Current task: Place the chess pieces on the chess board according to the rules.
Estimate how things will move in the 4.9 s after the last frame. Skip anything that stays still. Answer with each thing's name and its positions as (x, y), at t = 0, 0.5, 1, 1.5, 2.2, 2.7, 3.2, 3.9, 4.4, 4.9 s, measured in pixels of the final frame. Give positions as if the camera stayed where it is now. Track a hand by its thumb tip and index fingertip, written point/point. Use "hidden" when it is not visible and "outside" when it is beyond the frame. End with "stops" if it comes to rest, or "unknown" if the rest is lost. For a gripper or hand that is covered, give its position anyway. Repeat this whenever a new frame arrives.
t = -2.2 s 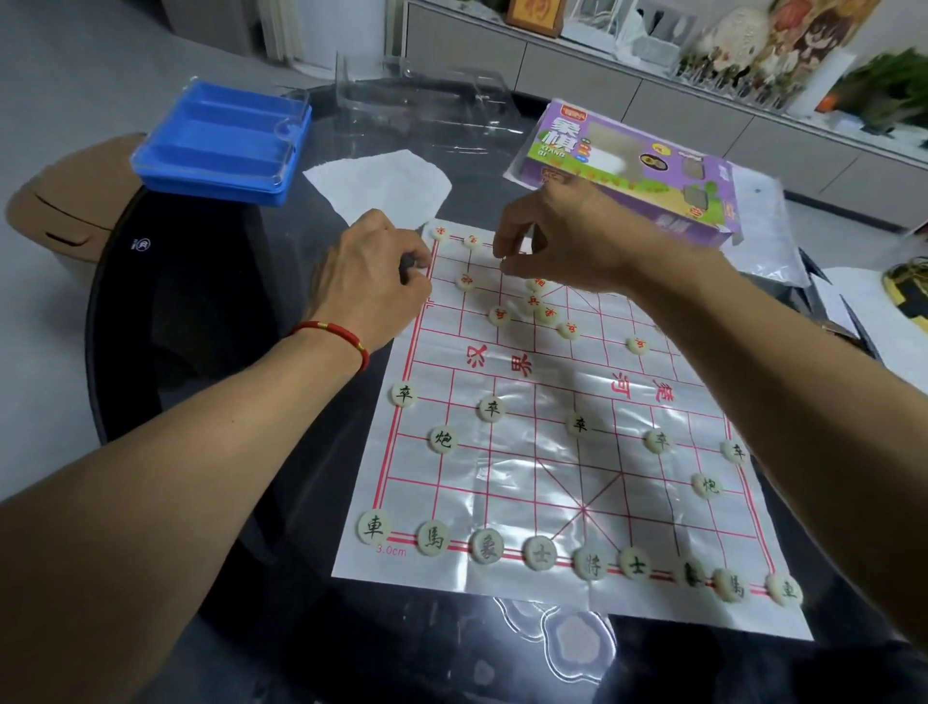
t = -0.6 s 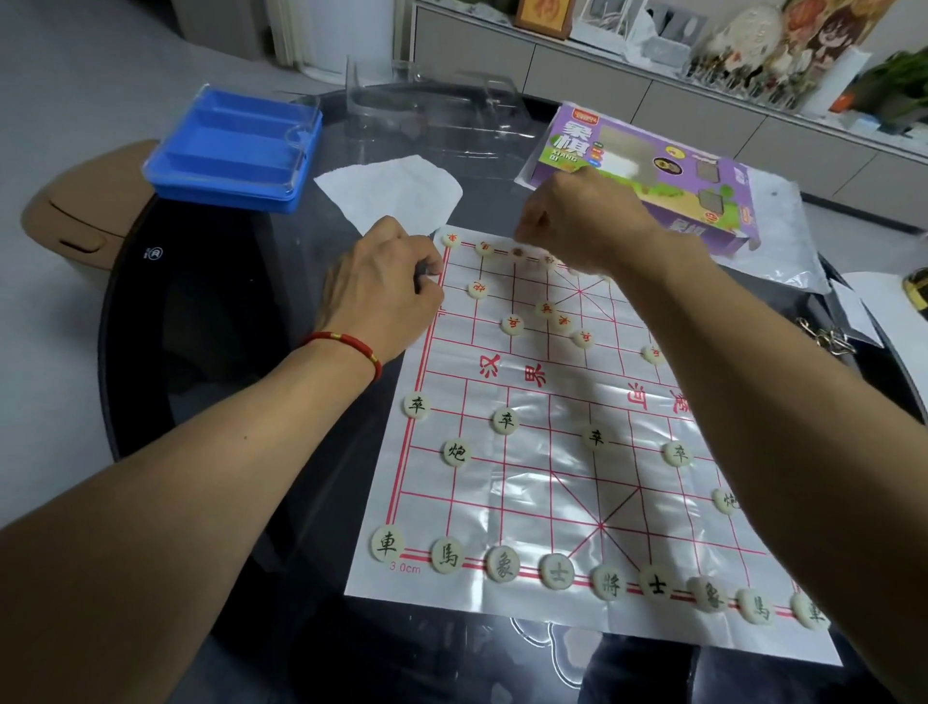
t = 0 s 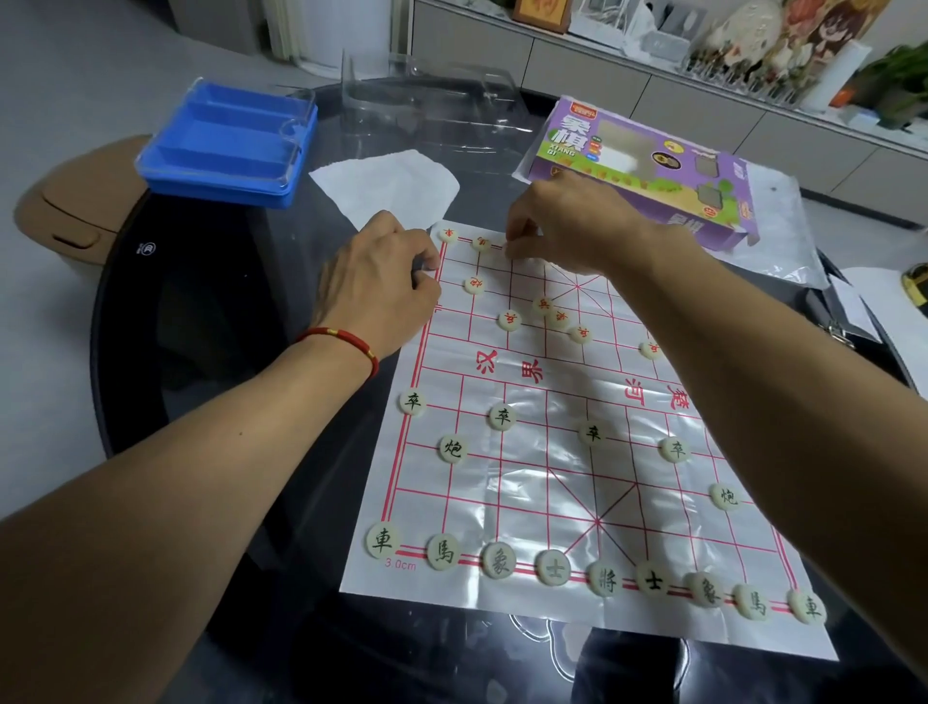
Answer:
round chess piece with red character: (542, 306) (542, 306) (542, 306) (542, 306) (542, 301) (465, 294) (446, 304) (435, 299) stops
round chess piece with red character: (560, 319) (560, 319) (560, 319) (560, 319) (560, 319) (560, 319) (560, 319) (560, 319) (560, 319) (582, 265)
left hand: (430, 263)/(431, 248) (429, 263)/(430, 247) (431, 265)/(428, 252) (426, 263)/(430, 250) (429, 263)/(430, 250) (390, 247)/(410, 241) (406, 255)/(414, 240) (422, 276)/(425, 258) (415, 254)/(424, 246) (416, 237)/(419, 235)
right hand: (505, 250)/(510, 236) (511, 238)/(508, 223) (565, 253)/(559, 249) (501, 244)/(512, 229) (529, 289)/(534, 270) (467, 298)/(454, 276) (447, 294)/(420, 266) (429, 297)/(421, 276) (591, 295)/(578, 276) (586, 268)/(581, 254)

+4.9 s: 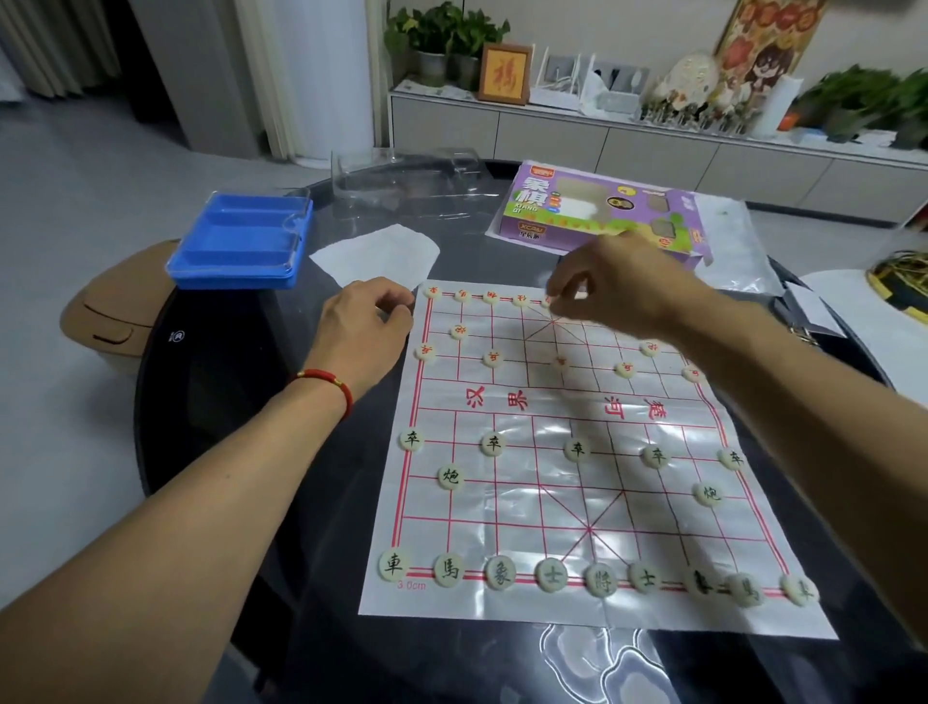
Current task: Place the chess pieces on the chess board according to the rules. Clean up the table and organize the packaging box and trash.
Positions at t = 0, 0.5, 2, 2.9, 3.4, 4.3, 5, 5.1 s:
left hand: (404, 297)/(406, 294) (456, 309)/(465, 292) (423, 327)/(434, 322) (437, 317)/(433, 307) (416, 321)/(428, 303) (539, 257)/(542, 231) (427, 237)/(426, 203) (430, 216)/(429, 180)
right hand: (554, 304)/(548, 293) (687, 302)/(680, 287) (679, 310)/(674, 298) (712, 338)/(685, 317) (676, 343)/(649, 317) (673, 255)/(676, 227) (719, 297)/(705, 278) (736, 306)/(723, 287)

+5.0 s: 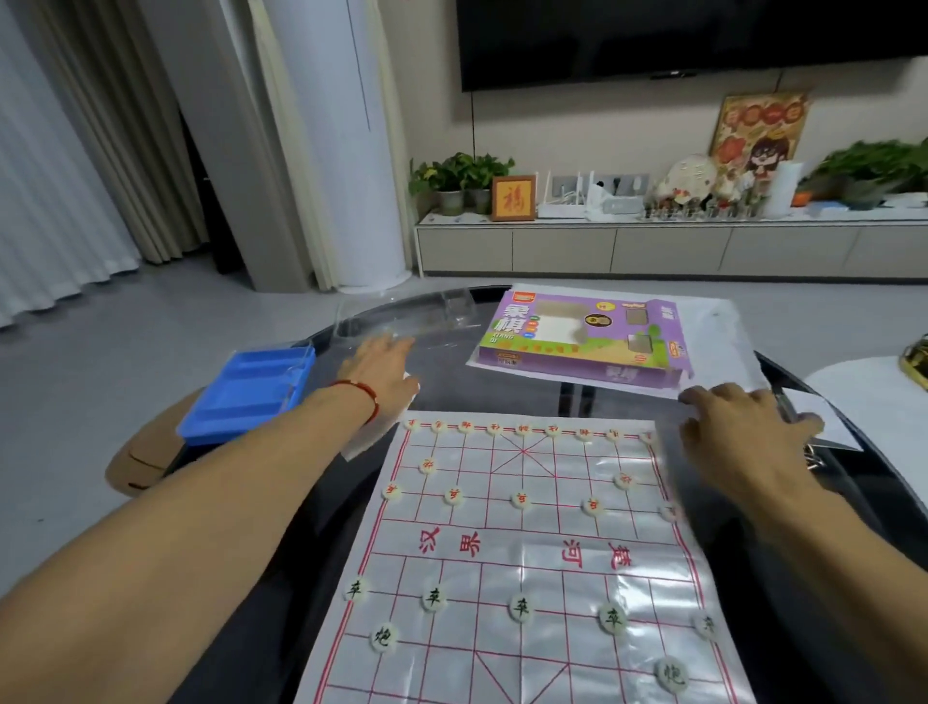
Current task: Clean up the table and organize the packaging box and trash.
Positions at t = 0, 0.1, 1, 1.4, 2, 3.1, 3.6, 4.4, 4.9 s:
blue plastic case with clear lid: (249, 392) (249, 392) (249, 392) (249, 392) (249, 392) (249, 392) (249, 392) (270, 392) (281, 405)
clear plastic packaging tray: (406, 322) (406, 322) (424, 298) (565, 373) (583, 416) (550, 433) (535, 421) (606, 442) (653, 475)
metal ring puzzle: (812, 459) hidden hidden hidden (792, 485) hidden (637, 404) (715, 420) (783, 449)
metal ring puzzle: hidden hidden (741, 460) hidden hidden hidden (628, 451) (712, 476) (785, 520)
left hand: (408, 377)/(409, 344) (416, 354)/(416, 321) (454, 342)/(459, 319) (571, 467)/(599, 436) (592, 483)/(613, 448) (559, 491)/(575, 452) (348, 445)/(346, 409) (305, 429)/(229, 390) (310, 433)/(243, 412)
right hand: (697, 419)/(684, 397) (719, 427)/(705, 404) (752, 460)/(734, 454) (762, 415)/(743, 407) (776, 496)/(773, 475) (667, 399)/(644, 426) (633, 404)/(613, 416) (710, 419)/(691, 425) (773, 446)/(741, 447)

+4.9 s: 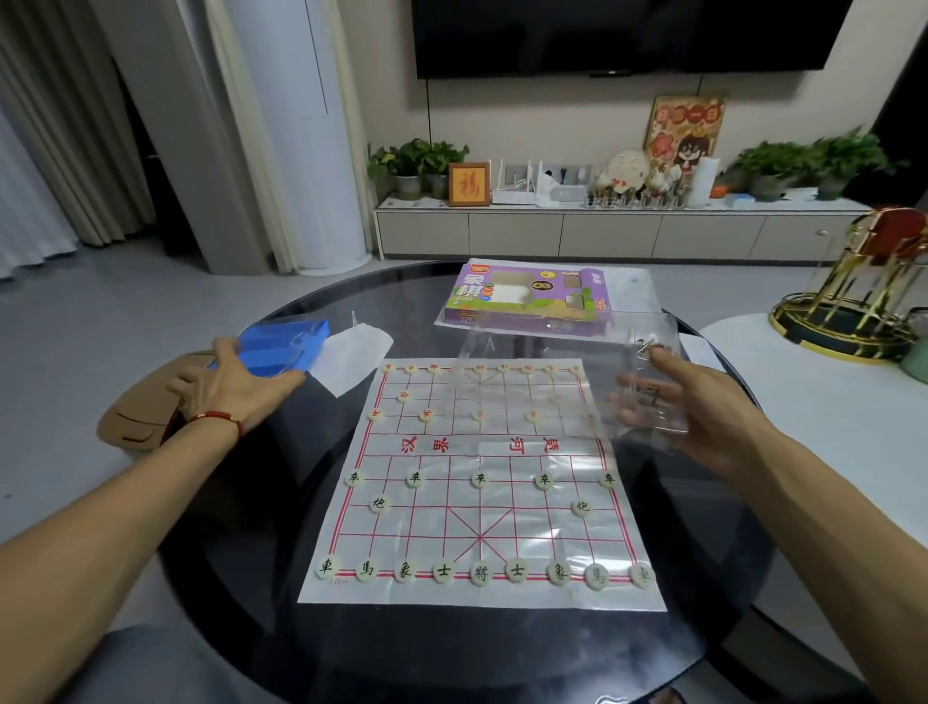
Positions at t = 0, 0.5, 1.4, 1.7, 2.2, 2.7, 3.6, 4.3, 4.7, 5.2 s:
blue plastic case with clear lid: (276, 350) (474, 336) (530, 350) (554, 337) (548, 340) (565, 356) (477, 355) (451, 359) stops
clear plastic packaging tray: (568, 375) (727, 416) (713, 429) stops
small white folded leaflet: (700, 353) (700, 353) (700, 353) (694, 346) (720, 334) (705, 433) (709, 442) stops
metal ring puzzle: (647, 347) (827, 419) hidden hidden hidden hidden (809, 467) stops
metal ring puzzle: (648, 393) (693, 430) (772, 496) stops
left hand: (306, 367)/(243, 356) (476, 381)/(429, 323) (527, 392)/(484, 336) (557, 384)/(509, 321) (545, 381)/(507, 322) (565, 408)/(519, 339) (480, 394)/(449, 350) (455, 385)/(433, 343) (460, 393)/(431, 344) (438, 387)/(434, 363)
right hand: (646, 351)/(631, 360) (822, 417)/(801, 425) (821, 413)/(846, 387) (690, 336)/(705, 344) (734, 331)/(738, 329) (701, 392)/(707, 403) (520, 359)/(532, 355) (475, 367)/(497, 359) (483, 373)/(475, 368) (493, 375)/(501, 356)

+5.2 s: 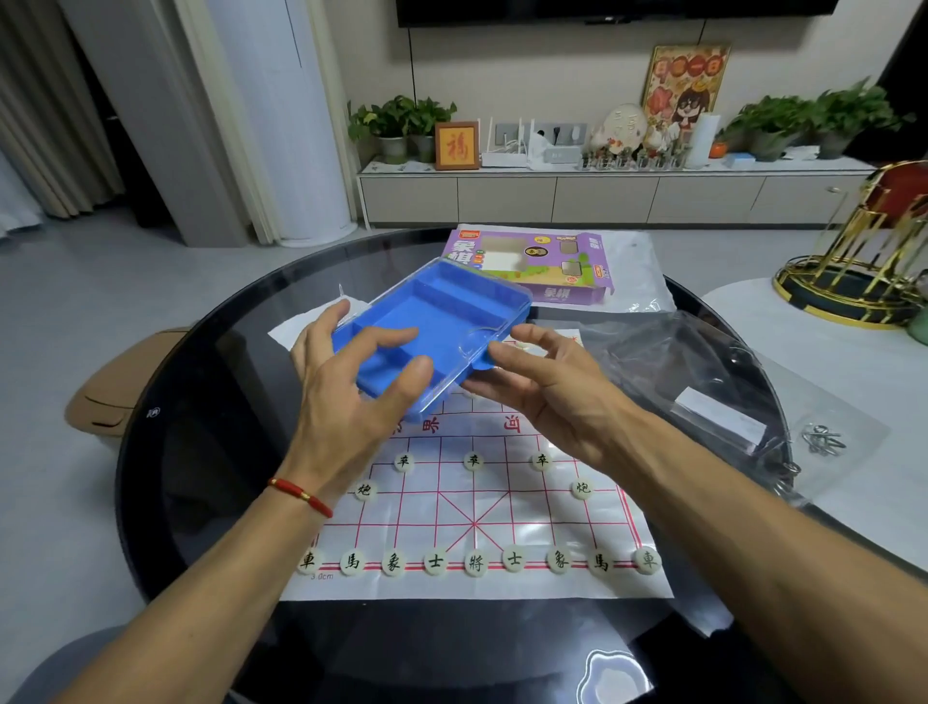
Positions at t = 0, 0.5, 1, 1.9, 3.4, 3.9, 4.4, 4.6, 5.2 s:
blue plastic case with clear lid: (432, 334) (439, 321) (443, 329) (770, 345) (696, 389) (701, 391) (746, 366) (705, 307) (638, 248)
clear plastic packaging tray: (725, 404) (725, 404) (725, 404) (725, 404) (725, 404) (740, 424) (797, 398) (766, 337) (692, 249)
metal ring puzzle: (822, 438) (822, 438) (822, 438) (822, 438) (822, 438) (837, 462) (897, 443) (864, 395) (768, 258)
metal ring puzzle: (783, 475) (783, 475) (783, 475) (783, 475) (783, 475) (779, 475) (801, 451) (751, 400) (714, 293)
left hand: (423, 366)/(419, 339) (441, 384)/(360, 273) (456, 387)/(379, 299) (762, 474)/(742, 438) (595, 383)/(580, 370) (604, 367)/(592, 354) (667, 338)/(607, 335) (687, 321)/(682, 333) (645, 262)/(634, 274)
right hand: (485, 351)/(493, 329) (485, 337)/(467, 319) (483, 354)/(476, 327) (802, 299)/(782, 316) (739, 359)/(738, 337) (761, 373)/(787, 376) (830, 355)/(826, 367) (779, 299)/(767, 316) (694, 274)/(688, 281)

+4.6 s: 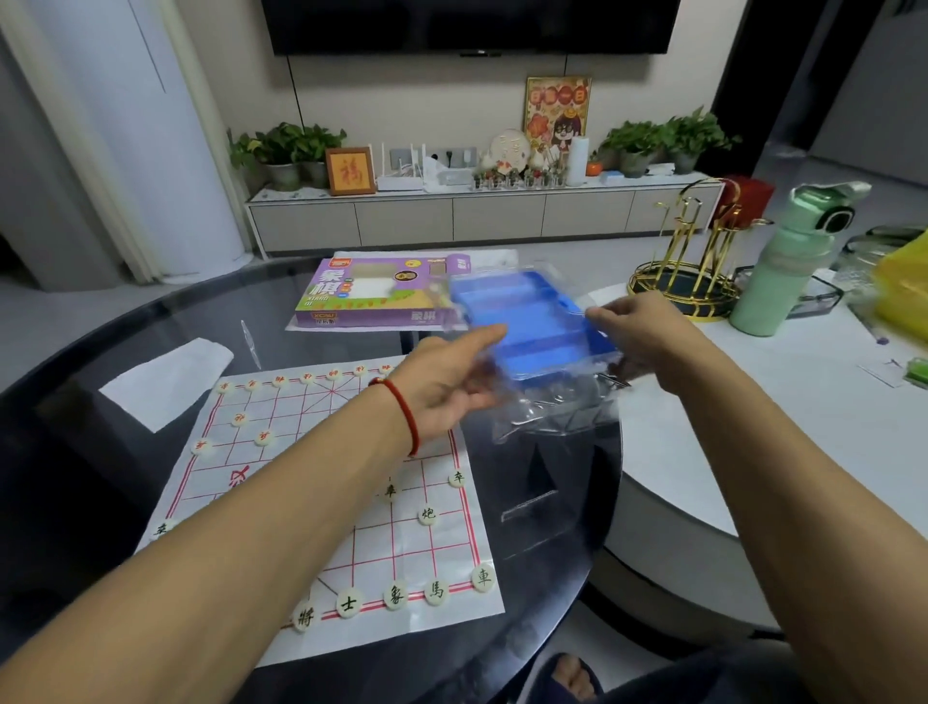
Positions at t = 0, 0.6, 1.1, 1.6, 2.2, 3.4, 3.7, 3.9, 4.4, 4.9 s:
blue plastic case with clear lid: (528, 322) (472, 270) (550, 271) (557, 259) (471, 287) (445, 284) (432, 277) (422, 270) (404, 260) (410, 260)
clear plastic packaging tray: (534, 353) (484, 277) (553, 273) (562, 261) (478, 276) (450, 282) (437, 276) (427, 272) (405, 262) (407, 262)
purple cardboard chess box: (383, 292) (383, 292) (384, 286) (375, 280) (332, 277) (312, 283) (297, 278) (285, 256) (277, 258) (288, 275)
metal ring puzzle: (640, 392) (548, 276) (612, 282) (620, 275) (564, 254) hidden hidden hidden (471, 238) (487, 231)
metal ring puzzle: (534, 411) (510, 312) (565, 302) (570, 296) (555, 297) (510, 286) (489, 275) (464, 294) (433, 290) (440, 286)
left hand: (506, 337)/(506, 349) (477, 283)/(473, 295) (477, 309)/(450, 276) (444, 268)/(433, 271) (368, 267)/(363, 249) (337, 245)/(347, 276) (328, 243)/(339, 264) (330, 239)/(339, 256) (312, 233)/(322, 222) (313, 237)/(321, 241)
right hand: (588, 309)/(587, 324) (520, 291)/(521, 297) (586, 290)/(610, 299) (590, 283)/(621, 292) (565, 284)/(558, 288) (530, 277)/(524, 281) (508, 268)/(505, 270) (495, 271)/(497, 267) (475, 273)/(474, 262) (486, 265)/(482, 259)

